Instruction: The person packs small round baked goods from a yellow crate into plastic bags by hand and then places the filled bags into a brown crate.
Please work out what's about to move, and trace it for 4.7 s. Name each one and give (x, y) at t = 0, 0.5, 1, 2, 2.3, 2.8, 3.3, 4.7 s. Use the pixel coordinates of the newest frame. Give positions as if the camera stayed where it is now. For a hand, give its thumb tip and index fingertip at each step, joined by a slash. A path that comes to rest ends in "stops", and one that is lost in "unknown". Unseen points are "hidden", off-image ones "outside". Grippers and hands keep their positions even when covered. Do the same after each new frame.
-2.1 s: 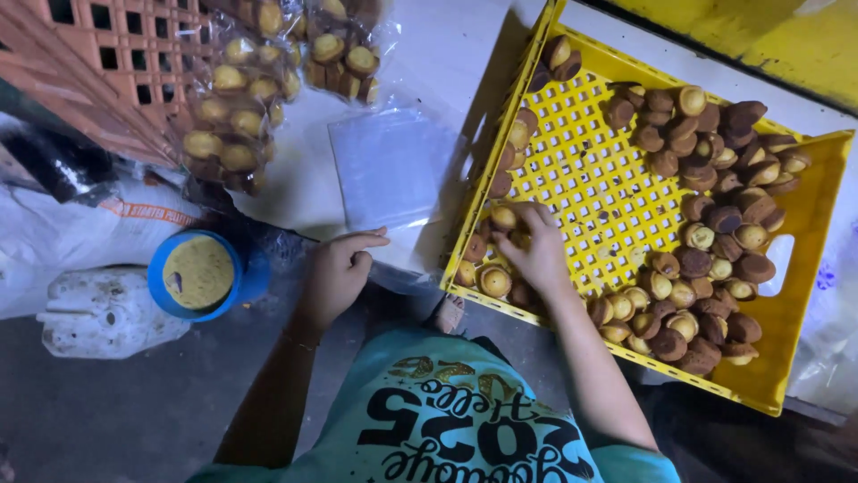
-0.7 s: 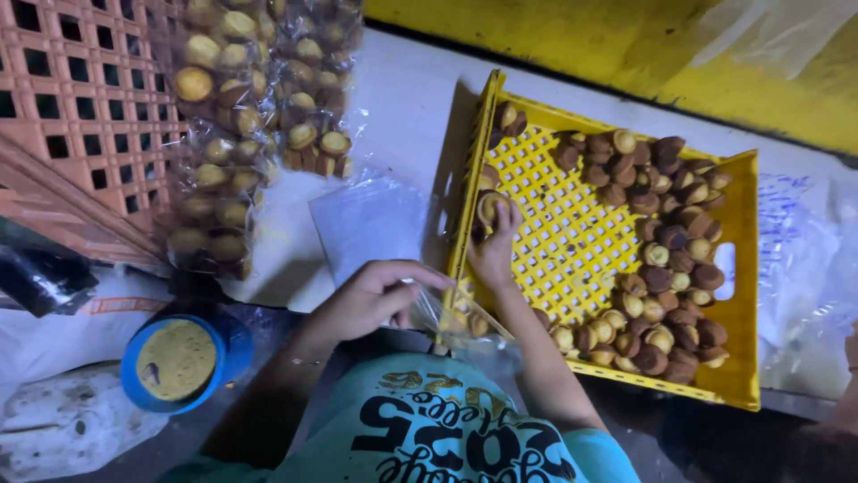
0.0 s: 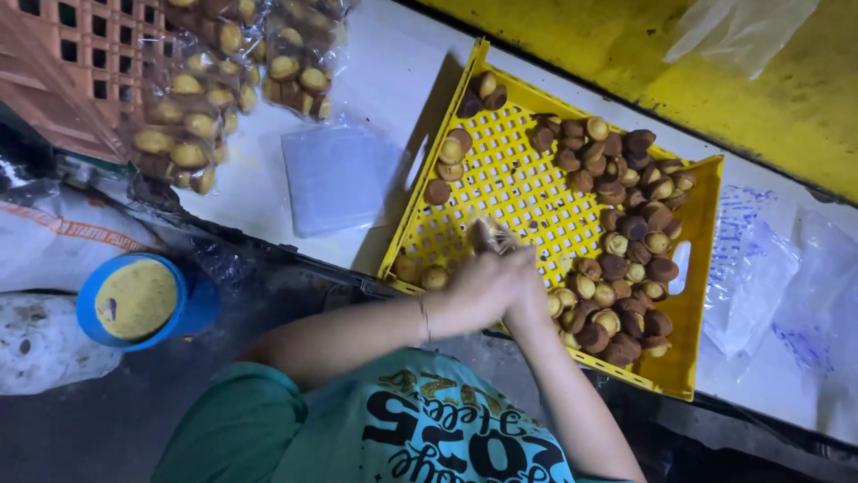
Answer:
clear plastic bag: (496, 246) (454, 232) (367, 316) (386, 329) (356, 302) (294, 225) outside (180, 19)
handful of small round cakes: (493, 239) (448, 216) hidden hidden hidden hidden hidden hidden
left hand: (505, 281)/(530, 263) (478, 308)/(482, 305) (425, 339)/(430, 322) (365, 336)/(391, 293) (341, 321)/(367, 273) (280, 230)/(284, 208) (175, 28)/(182, 27) (338, 209)/(347, 203)
right hand: (501, 286)/(498, 287) (455, 285)/(459, 286) (400, 342)/(413, 338) (411, 320)/(399, 320) (432, 284)/(440, 256) (300, 241)/(308, 226) (498, 207)/(489, 219) (455, 155)/(468, 137)

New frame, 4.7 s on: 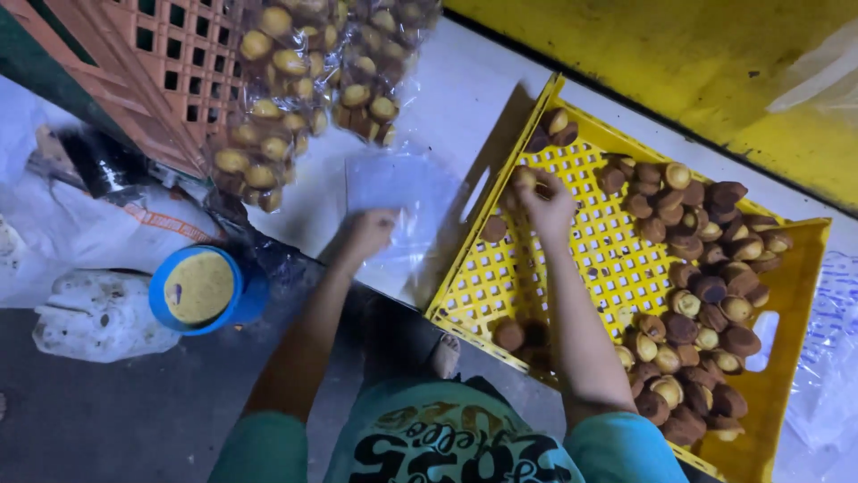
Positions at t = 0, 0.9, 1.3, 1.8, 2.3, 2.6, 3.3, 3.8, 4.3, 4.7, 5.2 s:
clear plastic bag: (402, 225) (379, 205) (507, 311) (536, 265) (527, 275) (540, 260) (586, 247) (564, 239) (247, 80) (241, 68) (241, 68)
clear plastic bag: hidden hidden hidden hidden hidden hidden hidden hidden hidden (398, 225) (508, 260)
handful of small round cakes: (528, 182) (509, 220) (624, 169) (543, 268) (533, 265) (526, 263) hidden hidden hidden hidden hidden
left hand: (393, 227)/(403, 222) (327, 201)/(364, 202) (462, 285)/(501, 289) (529, 278)/(543, 251) (517, 263)/(550, 244) (513, 263)/(545, 237) (565, 251)/(601, 217) (567, 251)/(572, 236) (253, 63)/(246, 62) (398, 235)/(394, 232) (492, 279)/(498, 276)
right hand: (518, 184)/(535, 165) (490, 223)/(515, 198) (599, 168)/(647, 159) (540, 291)/(547, 252) (523, 275)/(524, 277) (573, 244)/(586, 227) (689, 221)/(704, 219) (579, 253)/(583, 251) (537, 229)/(532, 227) (405, 226)/(402, 204) (499, 198)/(497, 205)

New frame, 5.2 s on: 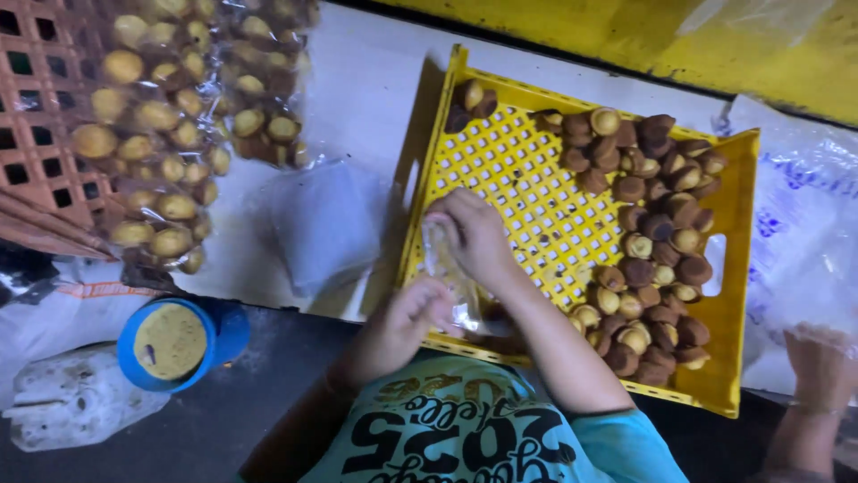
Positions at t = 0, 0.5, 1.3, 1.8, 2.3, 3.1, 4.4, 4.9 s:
clear plastic bag: (452, 275) (535, 331) (455, 313) (436, 296) (511, 316) (485, 263) (495, 226) (253, 223)
handful of small round cakes: hidden (605, 134) (574, 120) (492, 95) (584, 144) (491, 266) hidden hidden
left hand: (441, 299)/(447, 293) (535, 346)/(525, 309) (408, 300)/(435, 291) (391, 280)/(423, 279) (474, 289)/(497, 277) (473, 259)/(497, 223) (487, 224)/(514, 199) (222, 215)/(237, 210)
right hand: (425, 216)/(427, 221) (536, 336)/(548, 328) (556, 135)/(572, 116) (478, 104)/(507, 91) (606, 166)/(584, 137) (483, 265)/(478, 264) (507, 226)/(512, 213) (555, 204)/(547, 201)

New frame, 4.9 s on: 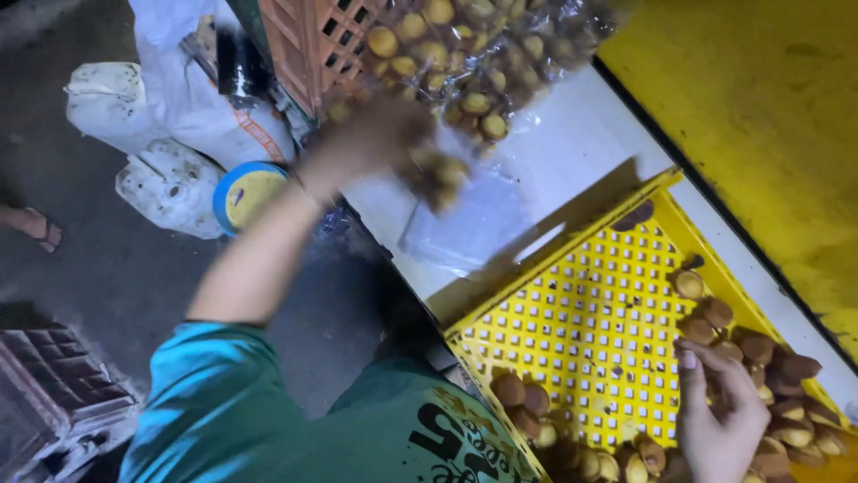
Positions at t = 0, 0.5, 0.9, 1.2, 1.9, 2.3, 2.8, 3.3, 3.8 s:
clear plastic bag: (432, 174) (370, 68) stops
clear plastic bag: hidden (464, 219) (465, 235) (506, 306) (457, 335) (497, 338) (591, 333) (590, 366) (613, 344)
handful of small round cakes: hidden (699, 297) (699, 297) (699, 297) (716, 281) (680, 225) (651, 311) hidden hidden
left hand: (423, 152)/(432, 157) (451, 251)/(451, 240) (460, 228)/(458, 227) (494, 284)/(495, 285) (431, 295)/(454, 294) (473, 276)/(500, 288) (553, 324)/(576, 316) (595, 362)/(623, 363) (618, 361)/(649, 340)
right hand: (687, 354)/(680, 345) (543, 262)/(542, 251) (484, 232)/(487, 221) (575, 294)/(570, 295) (692, 277)/(725, 277) (658, 213)/(704, 227) (607, 318)/(679, 299) (591, 373)/(581, 341) (653, 374)/(636, 363)

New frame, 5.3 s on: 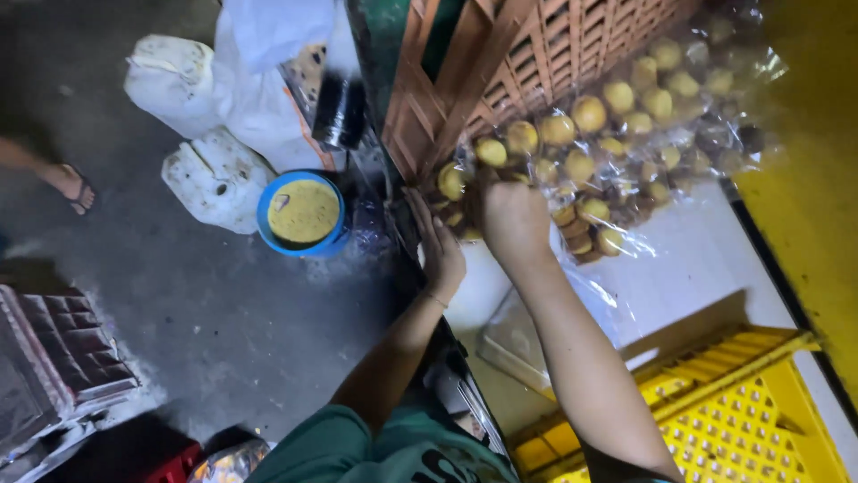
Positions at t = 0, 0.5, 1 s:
left hand: (441, 219)/(419, 193) (447, 223)/(415, 196) (525, 309)/(499, 260)
right hand: (489, 194)/(490, 186) (523, 231)/(531, 199) (592, 289)/(622, 277)

